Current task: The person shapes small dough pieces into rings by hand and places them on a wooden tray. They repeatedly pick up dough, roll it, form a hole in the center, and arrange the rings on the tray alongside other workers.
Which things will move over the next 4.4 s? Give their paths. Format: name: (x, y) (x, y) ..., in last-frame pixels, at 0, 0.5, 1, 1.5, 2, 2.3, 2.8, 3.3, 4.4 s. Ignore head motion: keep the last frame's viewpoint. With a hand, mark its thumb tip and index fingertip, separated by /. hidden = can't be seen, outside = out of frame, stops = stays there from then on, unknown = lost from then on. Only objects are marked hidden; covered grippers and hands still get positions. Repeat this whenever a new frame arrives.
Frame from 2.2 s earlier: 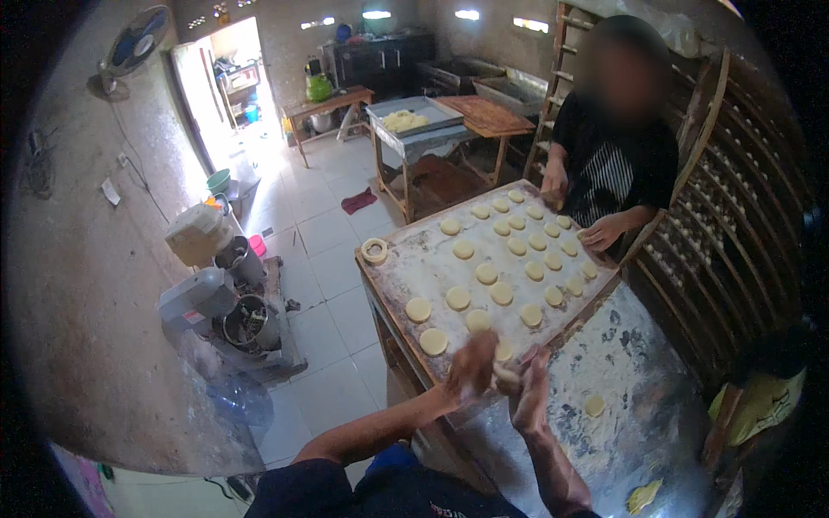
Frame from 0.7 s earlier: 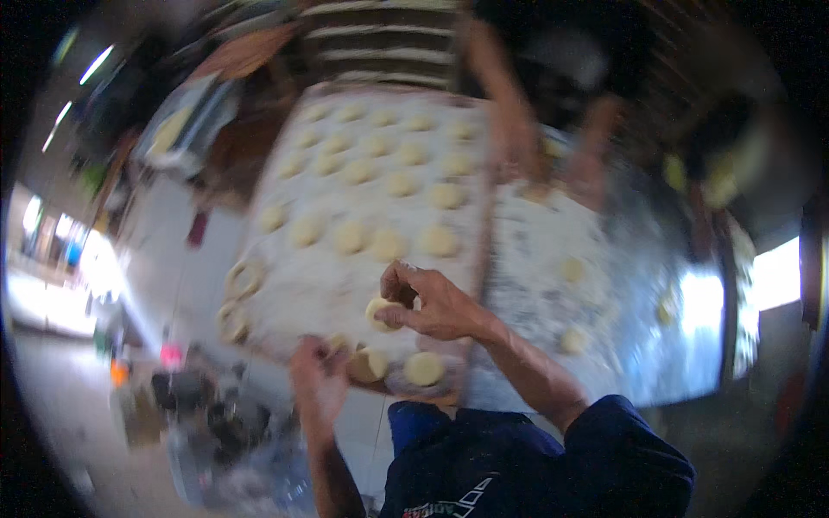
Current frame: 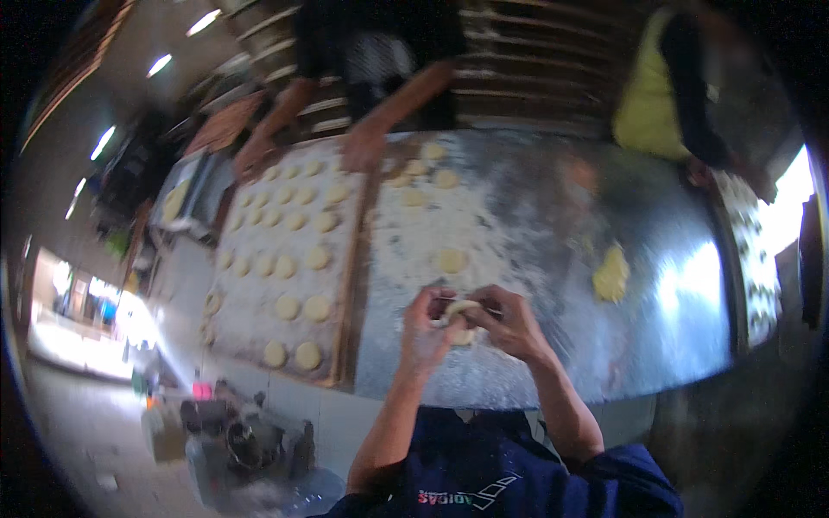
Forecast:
pale dough piece: (461, 310) (423, 279) (392, 332) (372, 372) (256, 357) (233, 352) (231, 338) stops
pale dough piece: (275, 354) (275, 354) (275, 354) (275, 354) (275, 354) (275, 354) (275, 354) (281, 352) (486, 311)
pale dough piece: (288, 307) (288, 307) (288, 307) (288, 307) (288, 307) (288, 307) (288, 307) (288, 307) (517, 328)
left hand: (463, 310)/(452, 291) (422, 297)/(407, 244) (376, 325)/(331, 316) (340, 363)/(313, 346) (238, 354)/(218, 345) (222, 348)/(210, 340) (224, 338)/(213, 339) (287, 355)/(273, 355) (479, 321)/(469, 286)
right hand: (471, 314)/(472, 303) (437, 283)/(440, 277) (413, 328)/(414, 309) (376, 332)/(373, 341) (258, 342)/(259, 336) (228, 341)/(229, 334) (231, 293)/(225, 276) (288, 314)/(291, 296) (485, 315)/(492, 303)

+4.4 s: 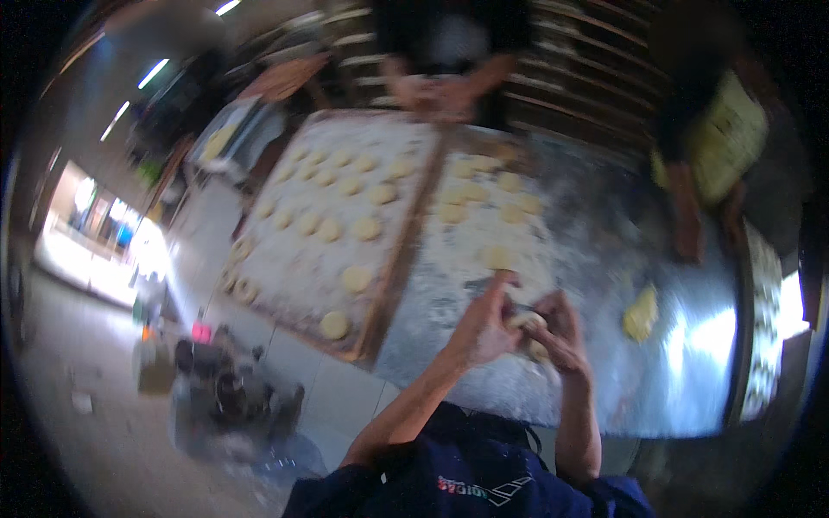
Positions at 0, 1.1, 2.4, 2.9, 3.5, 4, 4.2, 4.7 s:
pale dough piece: (525, 321) (445, 334) (261, 257) stops
pale dough piece: (334, 325) (334, 325) (334, 325) (345, 328) (475, 282) (466, 307) (471, 295) (452, 344)
pale dough piece: (355, 278) (355, 278) (355, 278) (400, 318) (462, 344) stops
left hand: (516, 329)/(515, 293) (402, 314)/(377, 289) (282, 300)/(279, 293) (357, 332)/(348, 323) (475, 286)/(463, 279) (457, 300)/(447, 259) (456, 302)/(455, 257) (419, 318)/(384, 299)
right hand: (524, 325)/(533, 314) (461, 307)/(445, 302) (353, 238)/(351, 225) (395, 323)/(407, 310) (507, 314)/(513, 299) (471, 311)/(479, 297) (484, 298)/(488, 272) (469, 345)/(471, 315)

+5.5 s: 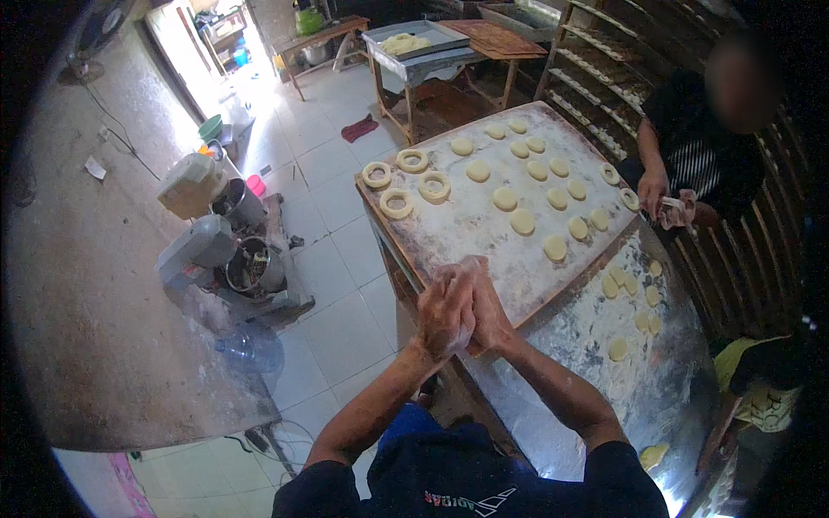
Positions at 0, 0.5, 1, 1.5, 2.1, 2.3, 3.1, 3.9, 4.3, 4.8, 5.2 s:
pale dough piece: (477, 294) (418, 236) stops
pale dough piece: (558, 398) (558, 398) (558, 398) (558, 398) (555, 399) (563, 411) (581, 384) (565, 408) (532, 355) (481, 282) (457, 217)
left hand: (458, 279)/(452, 250) (384, 238)/(380, 225) (448, 314)/(451, 298) (409, 291)/(411, 281) (550, 398)/(551, 386) (563, 417)/(563, 402) (586, 379)/(600, 335) (563, 405)/(567, 360) (525, 306)/(521, 279) (492, 269)/(500, 245) (406, 163)/(396, 145)
right hand: (461, 282)/(459, 267) (492, 264)/(497, 249) (544, 346)/(552, 323) (507, 336)/(505, 322) (601, 429)/(606, 421) (573, 431)/(578, 421) (578, 384)/(604, 370) (610, 401)/(576, 390) (575, 344)/(546, 336) (486, 258)/(486, 244) (530, 196)/(527, 188)

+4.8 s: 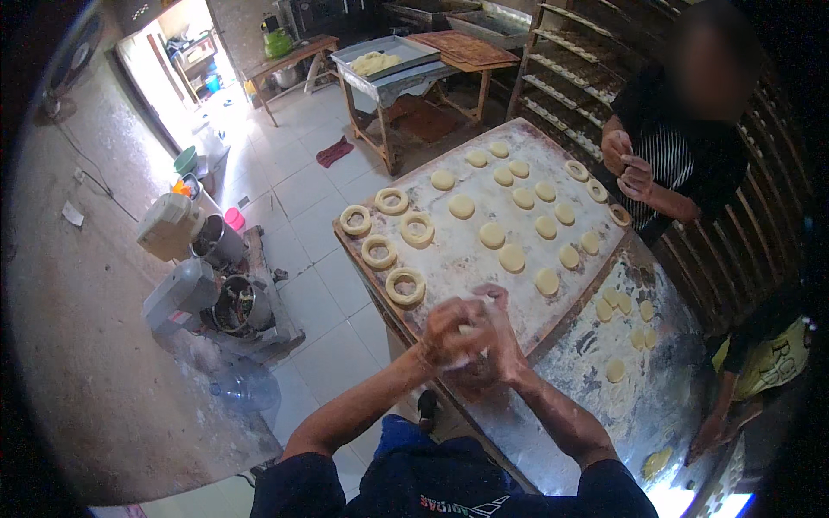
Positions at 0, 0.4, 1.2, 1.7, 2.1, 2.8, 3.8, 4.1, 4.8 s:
pale dough piece: (474, 332) (444, 260) stops
pale dough piece: (615, 370) (615, 370) (615, 386) (625, 434) (613, 410) (587, 420) (452, 354) (434, 321) (434, 321)
left hand: (485, 321)/(493, 300) (386, 211)/(374, 190) (615, 387)/(609, 377) (624, 414)/(653, 384) (610, 390)/(618, 351) (577, 403)/(570, 372) (439, 342)/(433, 318) (417, 301)/(406, 279) (571, 433)/(573, 422)
right hand: (479, 311)/(477, 292) (519, 233)/(515, 223) (614, 451)/(615, 445) (616, 434)/(629, 431) (605, 417)/(635, 393) (605, 408)/(575, 397) (461, 350)/(458, 323) (508, 295)/(502, 287) (606, 464)/(607, 456)

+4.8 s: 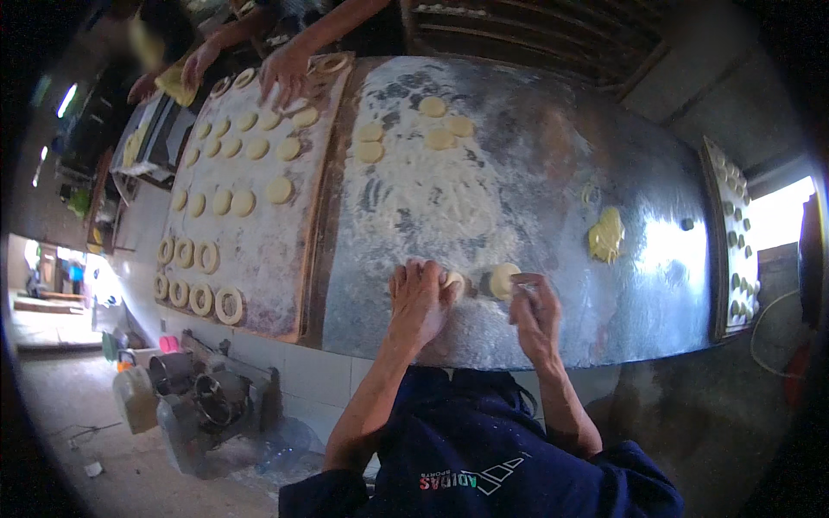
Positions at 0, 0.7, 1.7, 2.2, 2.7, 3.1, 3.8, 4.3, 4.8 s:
pale dough piece: (451, 282) (482, 292) (493, 325) (482, 361) (326, 353) (268, 322) (269, 313) stops
pale dough piece: (504, 280) (504, 280) (504, 280) (504, 280) (504, 280) (504, 280) (505, 281) (529, 288) (484, 264)
left hand: (450, 286)/(437, 275) (466, 271)/(450, 200) (453, 292)/(404, 270) (477, 354)/(436, 318) (313, 333)/(288, 317) (239, 301)/(218, 291) (496, 272)/(486, 264) (529, 295)/(521, 266) (488, 268)/(480, 215)
right hand: (517, 292)/(512, 280) (487, 282)/(490, 271) (555, 268)/(507, 276) (510, 310)/(476, 305) (328, 339)/(322, 317) (276, 295)/(263, 261) (541, 331)/(540, 322) (532, 300)/(523, 285) (479, 282)/(491, 251)

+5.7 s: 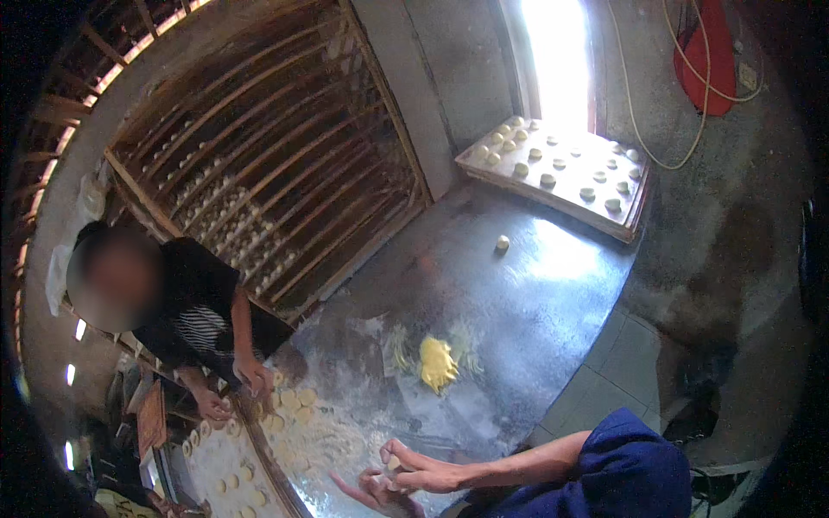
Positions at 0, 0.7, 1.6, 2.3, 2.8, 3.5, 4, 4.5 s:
pale dough piece: (390, 471) (394, 477) outside stops
pale dough piece: hidden hidden (356, 493) (401, 464) (413, 473) (412, 472) (407, 483) (365, 516)
left hand: (381, 475)/(363, 469) (382, 483)/(360, 478) outside (414, 460)/(397, 459) (431, 469)/(392, 447) (372, 465)/(338, 474) (383, 465)/(343, 470) (353, 502)/(319, 510)
right hand: (396, 483)/(386, 463) (390, 468)/(389, 467) (281, 504)/(265, 486) (448, 434)/(446, 429) (426, 466)/(423, 455) (429, 448)/(411, 424) (413, 436)/(400, 435) (376, 442)/(374, 463)

